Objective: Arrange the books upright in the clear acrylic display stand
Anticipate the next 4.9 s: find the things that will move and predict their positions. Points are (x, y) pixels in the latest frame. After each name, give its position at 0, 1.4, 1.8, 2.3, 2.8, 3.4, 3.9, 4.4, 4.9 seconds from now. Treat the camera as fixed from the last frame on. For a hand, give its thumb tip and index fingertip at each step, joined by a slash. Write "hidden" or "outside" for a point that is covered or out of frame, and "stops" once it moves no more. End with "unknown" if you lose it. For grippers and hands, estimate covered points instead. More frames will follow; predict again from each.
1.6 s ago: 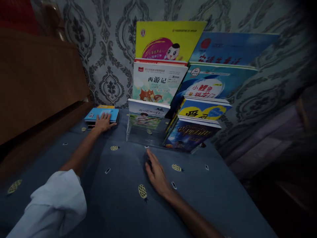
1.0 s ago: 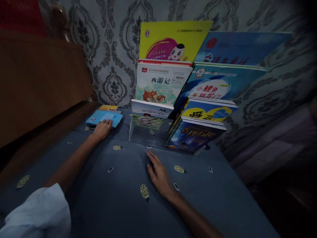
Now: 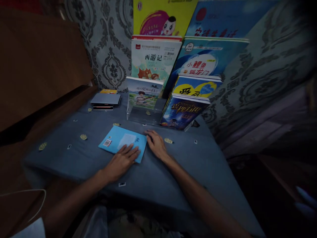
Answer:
small blue book with girl on cover: (123, 143) (146, 144) (146, 144) (147, 143) (147, 143) (145, 143) (145, 143) (145, 143) (145, 152)
left hand: (133, 161)/(141, 153) (152, 135)/(153, 128) (159, 134)/(161, 129) (161, 159)/(165, 151) (153, 156)/(160, 150) (137, 127)/(143, 123) (137, 128)/(143, 125) (137, 128)/(142, 125) (138, 138)/(142, 133)
right hand: (147, 137)/(143, 132) (159, 147)/(152, 141) (161, 145)/(154, 139) (169, 140)/(165, 135) (162, 145)/(156, 139) (136, 140)/(135, 132) (133, 164)/(131, 148) (151, 137)/(153, 128) (150, 169)/(151, 149)

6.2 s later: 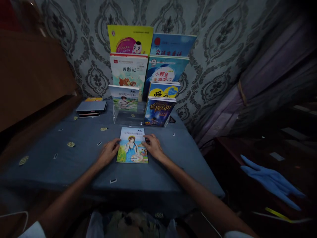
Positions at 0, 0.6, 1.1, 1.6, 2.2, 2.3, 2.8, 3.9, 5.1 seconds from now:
left hand: (120, 144)/(122, 141) (125, 139)/(126, 132) (126, 132)/(127, 127) (128, 130)/(129, 126) (143, 129)/(145, 126) (141, 130)/(144, 127) (123, 129)/(124, 126) (124, 141)/(123, 132) (124, 151)/(123, 140)
right hand: (143, 141)/(141, 137) (135, 165)/(134, 146) (134, 158)/(134, 141) (134, 158)/(135, 140) (134, 157)/(135, 140) (134, 157)/(135, 140) (134, 139)/(133, 132) (138, 160)/(135, 149) (142, 158)/(138, 152)

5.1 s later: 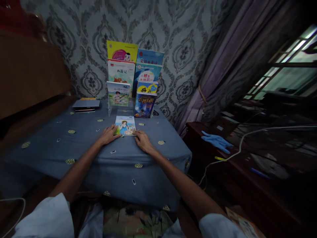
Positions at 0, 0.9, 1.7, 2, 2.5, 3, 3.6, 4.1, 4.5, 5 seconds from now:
left hand: (120, 135)/(118, 127) (121, 134)/(117, 127) (121, 135)/(117, 127) (121, 135)/(119, 128) (120, 127)/(120, 127) (126, 121)/(126, 118) (134, 120)/(135, 118) (123, 118)/(123, 117) stops
right hand: (136, 138)/(132, 134) (136, 137)/(131, 133) (135, 138)/(131, 134) (135, 136)/(132, 131) (133, 124)/(132, 121) (133, 123)/(131, 120) (135, 123)/(132, 120) (129, 121)/(126, 118) (132, 123)/(129, 120) (135, 134)/(131, 129)

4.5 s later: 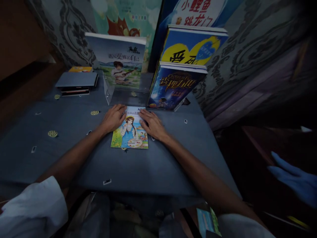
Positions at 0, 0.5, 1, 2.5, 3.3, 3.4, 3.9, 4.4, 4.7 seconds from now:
left hand: (126, 113)/(128, 108) (126, 113)/(128, 108) (131, 118)/(133, 110) (145, 155)/(150, 137) (142, 157)/(152, 144) (142, 156)/(151, 144) (133, 133)/(137, 123) (123, 118)/(124, 110) (124, 117)/(124, 109)
right hand: (141, 122)/(137, 114) (142, 148)/(137, 138) (143, 149)/(138, 137) (154, 131)/(149, 120) (121, 117)/(117, 110) (124, 116)/(121, 109) (139, 118)/(137, 110) (140, 117)/(140, 109) (140, 117)/(141, 109)

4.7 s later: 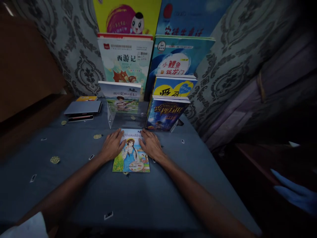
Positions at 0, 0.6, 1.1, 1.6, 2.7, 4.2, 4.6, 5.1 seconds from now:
left hand: (124, 140)/(124, 132) (124, 139)/(124, 131) (122, 137)/(123, 131) (121, 135)/(123, 130) (120, 136)/(123, 131) (121, 136)/(124, 132) (138, 136)/(142, 132) (138, 136)/(143, 132)
right hand: (140, 139)/(140, 132) (140, 139)/(140, 132) (140, 145)/(139, 137) (138, 140)/(140, 131) (141, 177)/(138, 144) stops

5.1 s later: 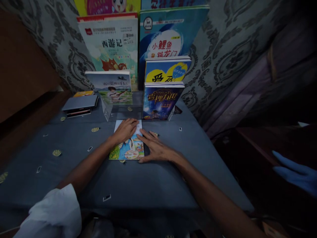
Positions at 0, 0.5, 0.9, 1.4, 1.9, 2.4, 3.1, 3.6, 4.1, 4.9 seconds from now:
left hand: (135, 127)/(140, 123) (127, 126)/(130, 123) (136, 126)/(141, 123) (122, 126)/(124, 124) (139, 126)/(142, 122) (138, 136)/(144, 133) (127, 144)/(133, 138) (116, 137)/(121, 132) (114, 165)/(121, 158) (125, 137)/(129, 132)

